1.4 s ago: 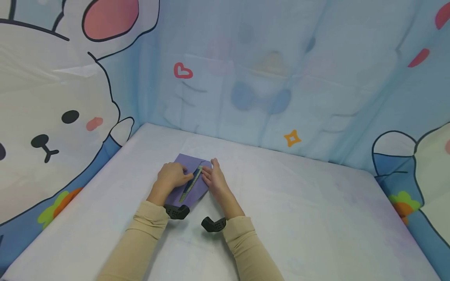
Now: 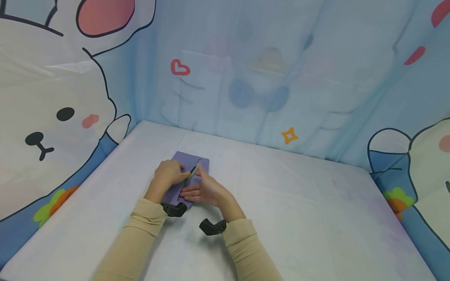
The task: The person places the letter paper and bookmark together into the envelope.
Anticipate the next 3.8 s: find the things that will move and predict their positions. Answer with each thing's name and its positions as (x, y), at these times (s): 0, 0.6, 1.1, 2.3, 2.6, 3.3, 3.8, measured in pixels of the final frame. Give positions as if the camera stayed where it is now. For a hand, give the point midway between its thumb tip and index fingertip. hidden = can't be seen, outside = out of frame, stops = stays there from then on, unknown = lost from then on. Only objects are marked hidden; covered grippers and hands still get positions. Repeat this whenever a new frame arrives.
right hand: (210, 167) (224, 163) (228, 161) (214, 168) (223, 164) (218, 167) (206, 180)

